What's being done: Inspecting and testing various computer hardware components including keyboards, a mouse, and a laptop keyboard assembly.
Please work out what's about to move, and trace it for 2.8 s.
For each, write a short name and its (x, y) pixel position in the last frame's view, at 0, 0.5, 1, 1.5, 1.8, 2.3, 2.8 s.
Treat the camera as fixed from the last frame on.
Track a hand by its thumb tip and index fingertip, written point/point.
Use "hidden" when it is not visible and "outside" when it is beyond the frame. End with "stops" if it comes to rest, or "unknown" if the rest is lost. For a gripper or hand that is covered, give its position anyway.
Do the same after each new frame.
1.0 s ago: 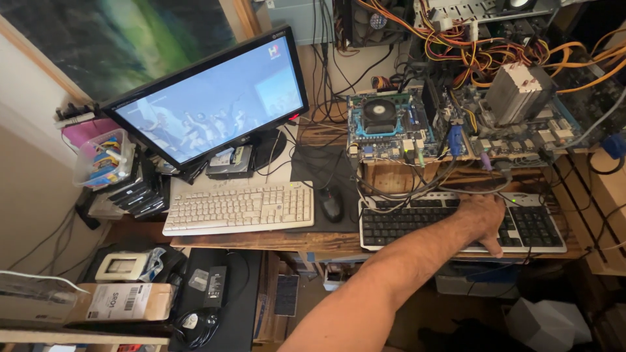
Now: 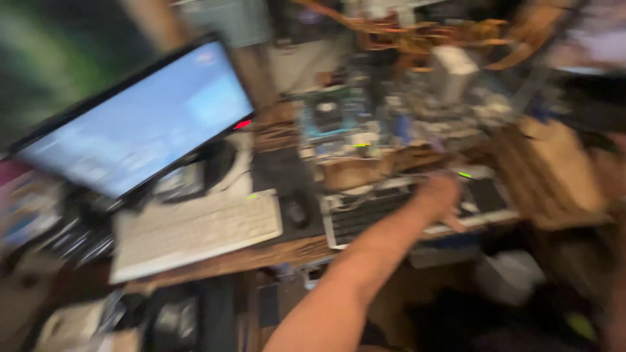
black and green mouse: hidden (596, 155) (595, 154) (592, 155) (573, 152) (575, 151) (593, 164)
left hand: (462, 231)/(449, 191) (470, 241)/(457, 185) (472, 241)/(457, 184) (466, 236)/(453, 183) (463, 239)/(454, 182) stops
right hand: (590, 147)/(600, 130) (599, 159)/(610, 141) (600, 157)/(612, 141) (599, 156)/(612, 141) (595, 157)/(609, 141) (589, 158)/(625, 138) (598, 179)/outside

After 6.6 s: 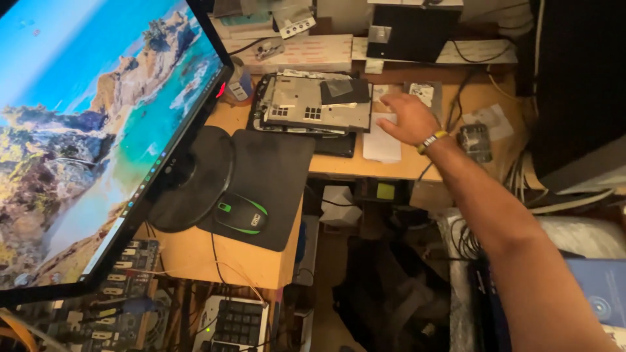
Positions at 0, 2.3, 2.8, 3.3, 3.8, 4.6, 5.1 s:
silver metal laptop keyboard assembly: (317, 103) (317, 103) (317, 103) (317, 103) (317, 103) (304, 107) (304, 106)
right hand: (379, 121)/(380, 98) (489, 111)/(495, 110) (443, 114)/(449, 101) (350, 115)/(349, 99) (350, 112)/(348, 83) (345, 113)/(350, 80) (348, 122)/(352, 89)

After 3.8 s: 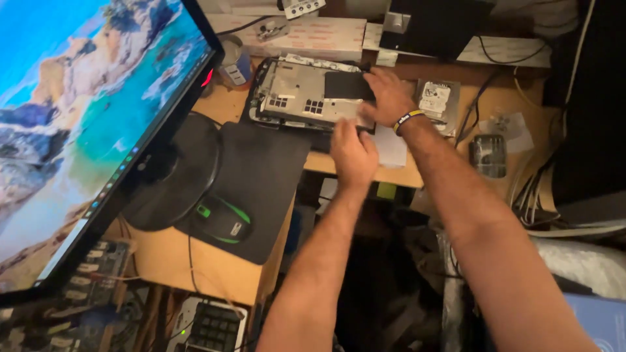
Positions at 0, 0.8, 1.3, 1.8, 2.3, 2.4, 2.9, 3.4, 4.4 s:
flat black rectangular cover: (347, 86) (351, 86) (355, 93) (392, 87) (397, 149) (396, 152) (396, 165) stops
black bracket with round holes: hidden hidden hidden (354, 97) (354, 98) (354, 99) (357, 98) (395, 141) (385, 150)
left hand: (362, 133)/(357, 120) (336, 109)/(329, 94) (336, 111)/(332, 98) (349, 116)/(339, 98) (359, 119)/(359, 121) (359, 116)/(358, 121) (365, 112)/(364, 113) (397, 158)/(396, 156) (391, 184)/(396, 165)
right hand: (362, 106)/(364, 74) (357, 107)/(365, 71) (359, 117)/(367, 81) (393, 101)/(402, 100) (401, 159)/(407, 143) (398, 165)/(406, 147) (383, 135)/(384, 134) (408, 137)/(409, 131) (385, 139)/(391, 129)

